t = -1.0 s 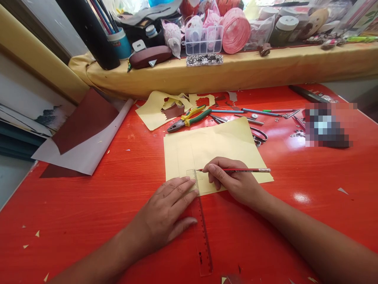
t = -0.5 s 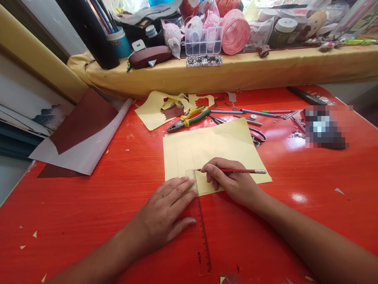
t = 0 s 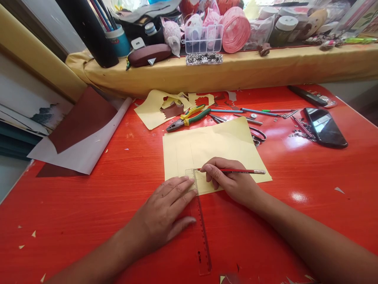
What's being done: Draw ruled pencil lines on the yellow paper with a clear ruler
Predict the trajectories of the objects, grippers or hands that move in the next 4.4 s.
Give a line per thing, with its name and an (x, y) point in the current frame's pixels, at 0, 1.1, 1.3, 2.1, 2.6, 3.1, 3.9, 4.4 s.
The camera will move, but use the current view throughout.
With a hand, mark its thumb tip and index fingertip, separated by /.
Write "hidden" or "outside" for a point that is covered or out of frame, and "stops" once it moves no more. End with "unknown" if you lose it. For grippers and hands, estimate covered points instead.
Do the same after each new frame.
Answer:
clear plastic ruler: (198, 217) (197, 217) (197, 217) (198, 217) (198, 217) (198, 217) (197, 218) (179, 219)
left hand: (192, 214)/(198, 191) (191, 213)/(198, 191) (191, 214)/(198, 191) (192, 214)/(198, 191) (192, 214)/(197, 192) (192, 214)/(197, 192) (192, 214)/(196, 192) (179, 209)/(183, 194)

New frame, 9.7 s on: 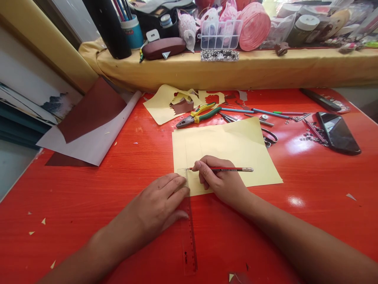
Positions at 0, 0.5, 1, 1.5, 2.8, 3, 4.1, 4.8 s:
clear plastic ruler: (186, 217) (187, 217) (185, 216) (194, 217) (216, 174) (216, 173) (221, 171) (221, 170)
red and black pencil: (220, 169) (221, 169) (223, 166) (223, 161) (246, 150) (244, 146) (243, 146) (241, 149)
left hand: (185, 207)/(190, 193) (186, 207)/(190, 193) (186, 204)/(190, 191) (182, 202)/(193, 189) (207, 201)/(200, 179) stops
right hand: (197, 162)/(196, 174) (196, 162)/(195, 174) (200, 157)/(197, 171) (201, 151)/(198, 166) (224, 140)/(217, 158) (221, 136)/(215, 155) (222, 134)/(215, 152) (219, 139)/(214, 156)

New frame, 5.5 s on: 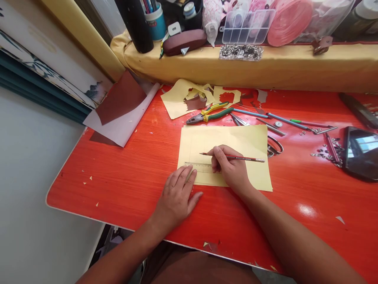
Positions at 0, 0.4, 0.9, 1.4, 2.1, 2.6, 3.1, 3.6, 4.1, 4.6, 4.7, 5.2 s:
red and black pencil: (232, 157) (231, 157) (231, 157) (231, 157) (232, 156) (232, 156) (232, 156) (232, 155) (232, 156) (231, 158) (224, 161) (213, 162)
right hand: (213, 146)/(208, 157) (214, 146)/(208, 157) (212, 146)/(208, 157) (214, 145)/(208, 156) (213, 145)/(209, 156) (214, 145)/(209, 156) (214, 144)/(209, 156) (214, 144)/(209, 156) (214, 144)/(208, 156) (211, 147)/(206, 158) (204, 153)/(201, 162) (193, 156)/(194, 167)

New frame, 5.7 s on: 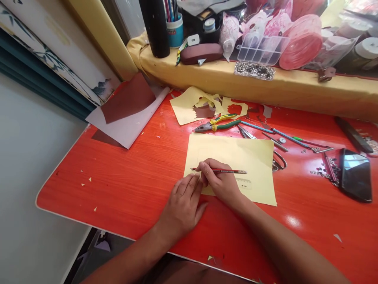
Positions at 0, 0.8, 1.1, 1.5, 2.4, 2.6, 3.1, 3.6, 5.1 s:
red and black pencil: (219, 170) (218, 170) (218, 170) (218, 170) (218, 170) (218, 170) (216, 172) (229, 174) (246, 176)
right hand: (199, 162)/(199, 174) (200, 160)/(200, 174) (200, 161)/(200, 174) (200, 161)/(200, 174) (200, 161)/(200, 174) (200, 161)/(199, 174) (199, 164)/(200, 175) (211, 164)/(211, 177) (228, 165)/(225, 178)

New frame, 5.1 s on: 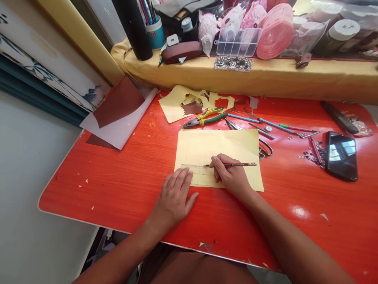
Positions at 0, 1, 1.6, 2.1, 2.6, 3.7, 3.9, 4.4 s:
clear plastic ruler: (211, 170) (211, 171) (211, 171) (211, 171) (212, 170) (208, 193) (207, 196) (198, 199)
red and black pencil: (230, 165) (231, 165) (230, 165) (231, 165) (230, 165) (243, 161) stops
left hand: (195, 190)/(193, 172) (195, 190)/(193, 172) (195, 190)/(194, 172) (195, 190)/(194, 172) (195, 190)/(194, 172) (194, 192)/(196, 182) (194, 192)/(196, 184) (194, 188)/(196, 178)
right hand: (212, 156)/(212, 169) (213, 156)/(212, 169) (213, 156)/(212, 169) (213, 156)/(212, 169) (212, 155)/(212, 169) (227, 150)/(223, 161) stops

